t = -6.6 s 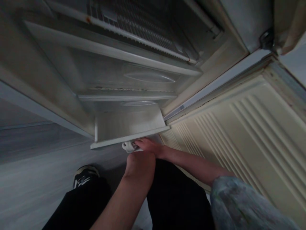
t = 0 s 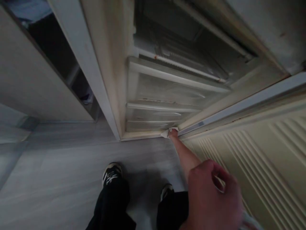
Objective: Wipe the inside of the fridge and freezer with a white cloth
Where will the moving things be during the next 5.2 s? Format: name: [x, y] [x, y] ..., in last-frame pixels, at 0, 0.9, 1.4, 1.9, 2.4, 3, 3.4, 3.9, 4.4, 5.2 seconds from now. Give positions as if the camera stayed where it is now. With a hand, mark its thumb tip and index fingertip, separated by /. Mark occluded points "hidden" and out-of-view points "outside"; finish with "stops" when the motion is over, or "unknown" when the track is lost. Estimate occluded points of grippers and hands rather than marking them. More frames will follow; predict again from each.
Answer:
white cloth: [168, 133] [127, 141] [121, 133] [123, 58] hidden outside outside outside hidden hidden
cream ribbed freezer door: [258, 163] [258, 163] [258, 163] [258, 163] [258, 163] outside outside outside outside outside
left hand: [230, 181]/[229, 183] [241, 182]/[241, 185] [235, 174]/[232, 174] unknown
right hand: [168, 129]/[170, 128] [130, 140]/[127, 138] [124, 129]/[122, 128] [127, 65]/[121, 48] unknown

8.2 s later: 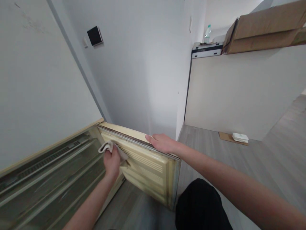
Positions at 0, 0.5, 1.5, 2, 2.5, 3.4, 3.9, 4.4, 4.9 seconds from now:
white cloth: [114, 151] [127, 164] [151, 170] [154, 169] [157, 179] [146, 176] [138, 171] [135, 169] [127, 166]
cream ribbed freezer door: [141, 165] [143, 162] [143, 157] [143, 157] [143, 155] [141, 154] [140, 152] [139, 155] [138, 155]
left hand: [114, 146]/[114, 146] [133, 157]/[128, 154] [162, 170]/[159, 173] [163, 170]/[159, 167] [166, 181]/[164, 178] [158, 173]/[156, 174] [149, 167]/[146, 168] [143, 164]/[138, 163] [132, 162]/[129, 160]

